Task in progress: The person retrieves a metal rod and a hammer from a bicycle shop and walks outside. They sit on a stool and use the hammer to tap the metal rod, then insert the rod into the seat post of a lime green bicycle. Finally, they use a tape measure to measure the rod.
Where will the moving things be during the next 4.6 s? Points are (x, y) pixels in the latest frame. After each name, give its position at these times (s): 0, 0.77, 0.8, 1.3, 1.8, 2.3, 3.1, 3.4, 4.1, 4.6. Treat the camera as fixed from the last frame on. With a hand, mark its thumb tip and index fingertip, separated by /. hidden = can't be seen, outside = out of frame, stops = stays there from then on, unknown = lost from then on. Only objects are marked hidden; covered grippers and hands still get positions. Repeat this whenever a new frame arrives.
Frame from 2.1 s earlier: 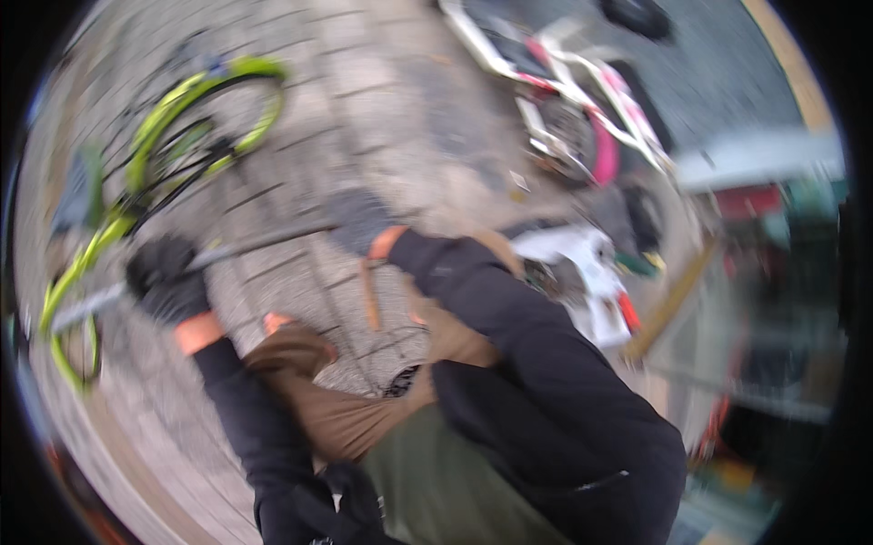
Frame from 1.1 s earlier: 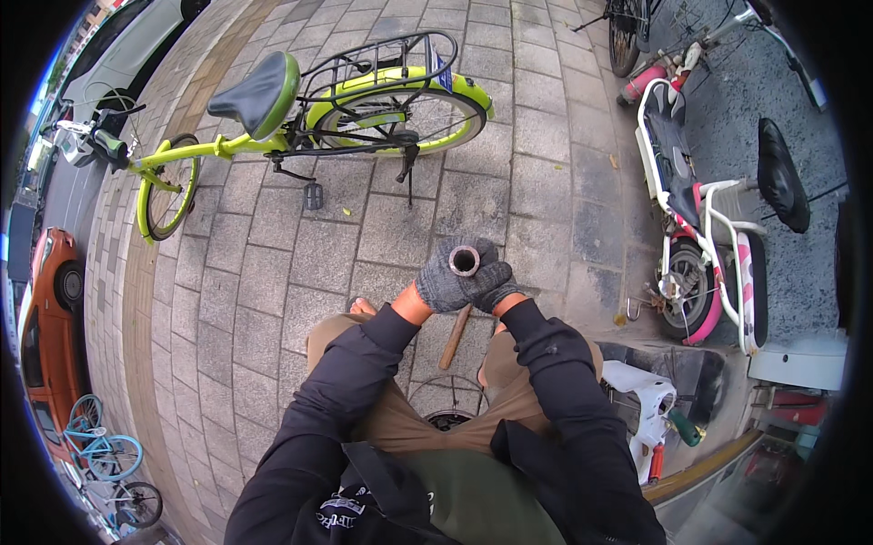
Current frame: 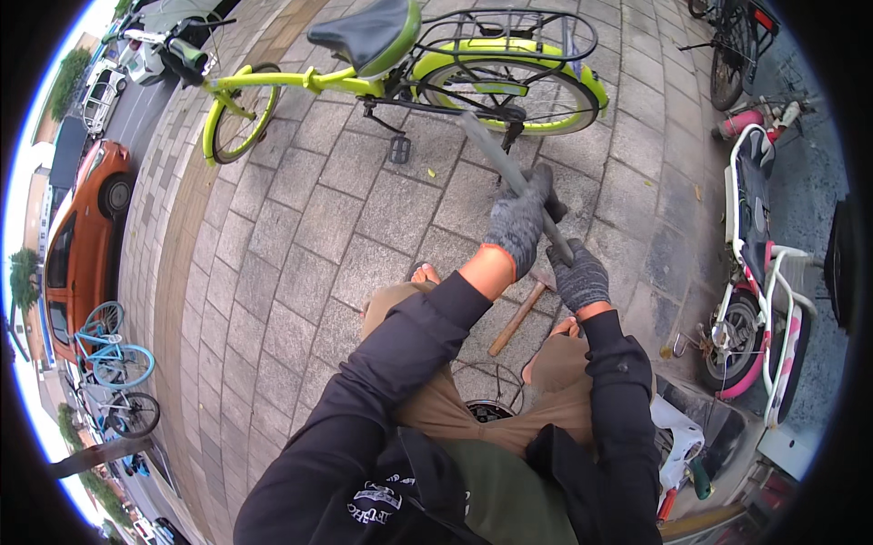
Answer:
long grey metal pipe: (532, 202) (609, 79) (598, 72) (558, 40) hidden hidden hidden hidden hidden hidden
left hand: (544, 167)/(547, 191) (486, 139)/(496, 142) (486, 138)/(497, 142) (465, 136)/(478, 137) (473, 137)/(490, 134) (479, 142)/(492, 142) stops
right hand: (551, 252)/(564, 246) (489, 73)/(502, 73) (488, 71)/(498, 71) (455, 67)/(459, 62) (457, 26)/(460, 22) (459, 32)/(462, 28) (453, 31)/(457, 27) (454, 32)/(458, 27) (456, 34)/(461, 29) (459, 41)/(465, 37)

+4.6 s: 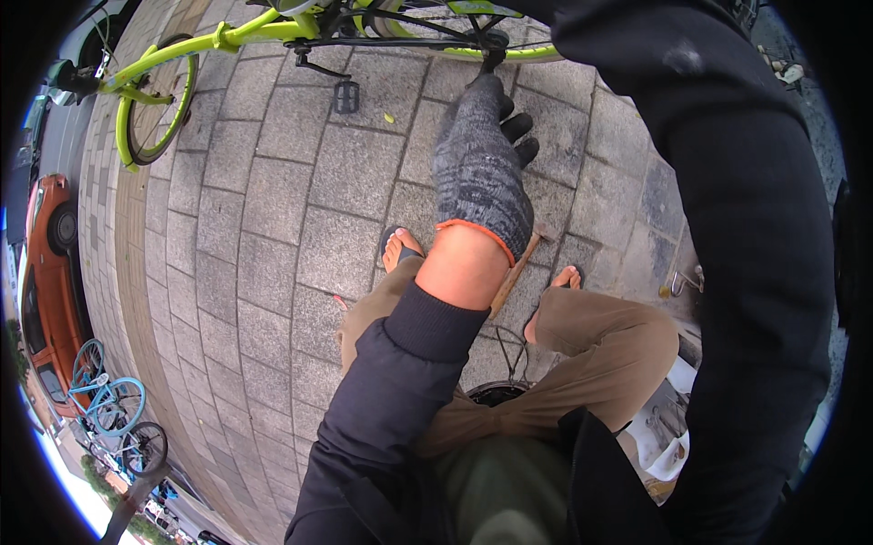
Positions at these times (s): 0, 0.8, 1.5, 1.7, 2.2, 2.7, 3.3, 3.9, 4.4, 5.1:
long grey metal pipe: hidden (695, 75) outside outside outside outside outside outside (702, 88) (643, 196)
lime green bicycle: (327, 27) (327, 27) (327, 27) (327, 27) (327, 27) (327, 27) (327, 27) outside outside (218, 123)
left hand: (480, 86)/(495, 89) (562, 99)/(549, 71) (581, 109)/(565, 76) (581, 110)/(566, 82) (568, 105)/(549, 77) (596, 123)/(572, 86) (311, 26)/(353, 27) outside (77, 137)/(148, 37) (126, 337)/(151, 279)
right hand: outside (641, 98)/(636, 85) outside outside outside outside outside outside (708, 70)/(693, 73) (654, 177)/(617, 159)

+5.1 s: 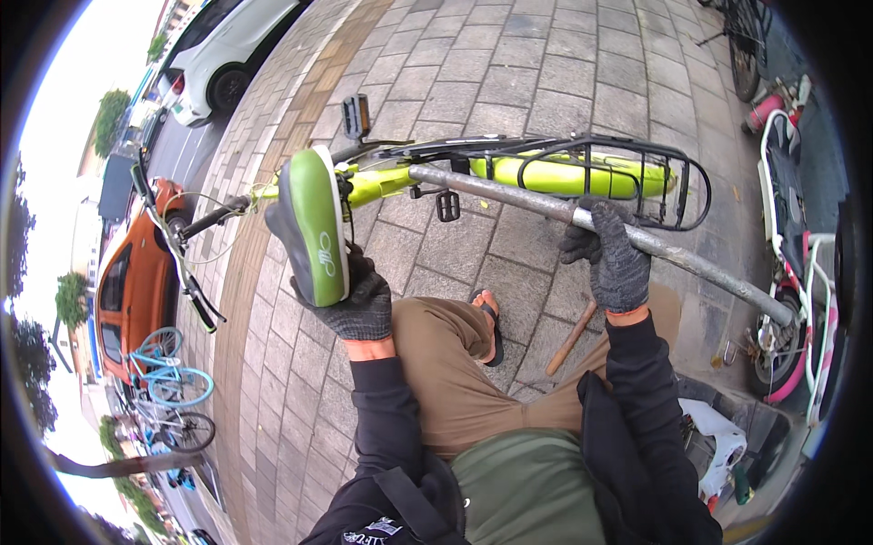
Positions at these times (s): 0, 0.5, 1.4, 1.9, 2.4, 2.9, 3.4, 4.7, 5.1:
long grey metal pipe: (600, 223) (583, 239) (575, 225) (581, 209) (579, 209) (576, 186) (553, 155) (523, 152) (536, 171)
lime green bicycle: (382, 181) (371, 204) (344, 238) (349, 246) (352, 242) (350, 244) (337, 257) (329, 260) (324, 262)
left hand: (296, 269)/(332, 242) (305, 289)/(330, 262) (309, 286)/(329, 264) (307, 287)/(329, 264) (310, 287)/(330, 264) (309, 289)/(334, 259) (312, 285)/(334, 264) stops
right hand: (601, 209)/(583, 205) (567, 219)/(550, 213) (570, 213)/(556, 207) (572, 192)/(558, 193) (565, 197)/(552, 192) (531, 174)/(532, 173) (486, 173)/(495, 162) (460, 184)/(470, 165) (467, 193)/(473, 175)

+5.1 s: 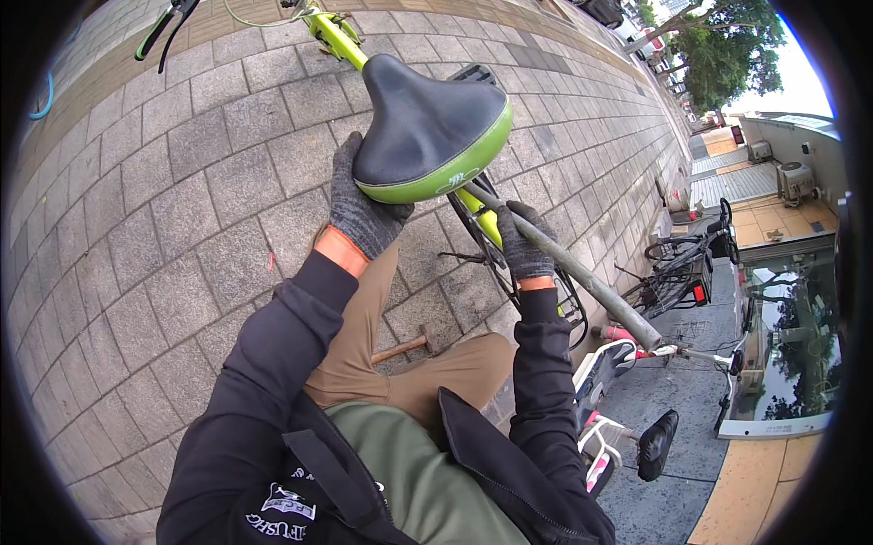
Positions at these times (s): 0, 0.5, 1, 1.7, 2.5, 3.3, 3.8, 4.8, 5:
long grey metal pipe: (552, 248) (501, 279) (524, 271) (527, 276) (528, 280) (516, 287) (539, 282) (586, 311) (583, 338)
lime green bicycle: (439, 150) (453, 151) (456, 152) (461, 152) (467, 152) (462, 152) (462, 153) (519, 161) (533, 163)
left hand: (355, 135)/(393, 145) (352, 138)/(392, 145) (351, 140)/(389, 145) (346, 141)/(387, 145) (344, 139)/(386, 144) (344, 140)/(385, 142) (345, 141)/(385, 145) (457, 89)/(495, 117) (518, 82)/(542, 114)
right hand: (503, 212)/(510, 206) (480, 231)/(488, 222) (485, 225)/(488, 210) (498, 237)/(502, 223) (495, 232)/(500, 224) (487, 245)/(492, 230) (503, 240)/(508, 224) (572, 289)/(583, 277) (577, 322)/(578, 312)

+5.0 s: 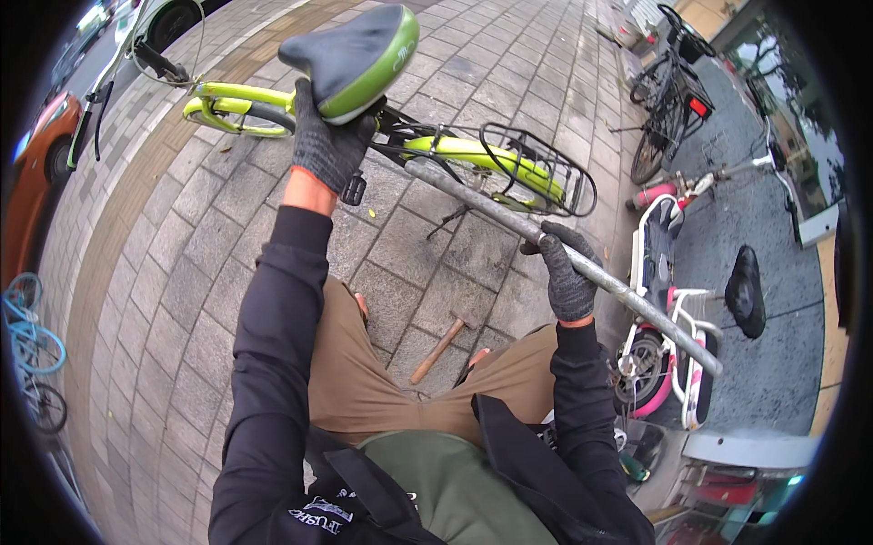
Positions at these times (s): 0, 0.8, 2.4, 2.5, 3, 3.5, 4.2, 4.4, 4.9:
long grey metal pipe: (566, 253) (578, 255) (595, 280) (597, 281) (591, 281) (560, 255) (553, 315) (556, 315) (543, 308)
lime green bicycle: (368, 129) (399, 133) (359, 151) (359, 147) (355, 154) stops
left hand: (299, 79)/(357, 76) (375, 95)/(399, 102) (340, 117)/(359, 125) (342, 119)/(360, 129) (489, 195)/(503, 194) (529, 212)/(540, 210) (552, 320)/(573, 295) (551, 322)/(573, 297) (554, 309)/(574, 293)
right hand: (546, 241)/(544, 228) (591, 257)/(577, 245) (603, 270)/(594, 267) (604, 269)/(596, 266) (598, 269)/(588, 264) (592, 267)/(575, 271) (563, 273)/(547, 271) (562, 276)/(549, 272) (556, 278)/(542, 275)

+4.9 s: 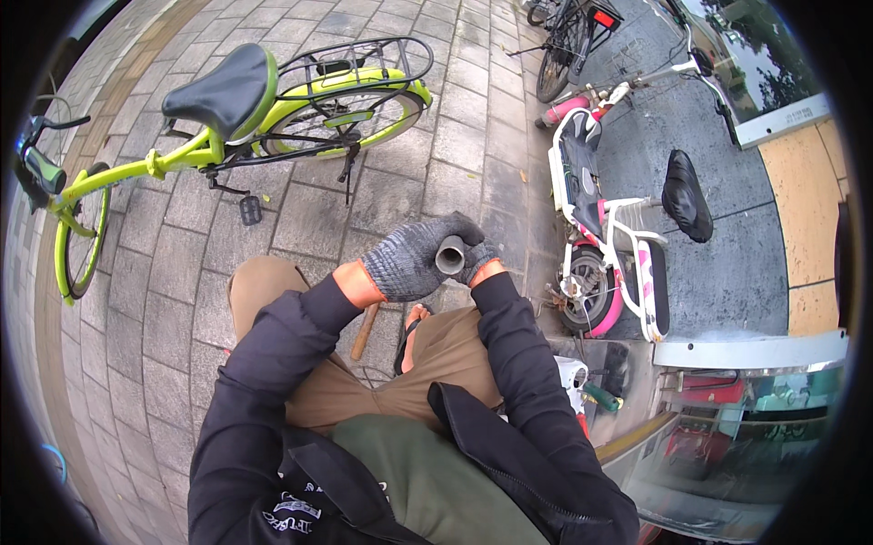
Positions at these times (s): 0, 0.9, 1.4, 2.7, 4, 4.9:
long grey metal pipe: (452, 258) (378, 225) (368, 220) (362, 243) (332, 212) (353, 222)
blue and yellow tape measure: (495, 471) (495, 471) (495, 471) (435, 242) (425, 290) (398, 288)
left hand: (459, 261)/(478, 237) (381, 183)/(375, 200) (368, 163)/(361, 182) (400, 201)/(402, 195) (294, 144)/(343, 133) (216, 133)/(269, 116)
right hand: (463, 218)/(445, 219) (536, 287)/(526, 279) (468, 445)/(472, 444) (423, 266)/(443, 198) (426, 247)/(419, 242) (392, 245)/(393, 241)

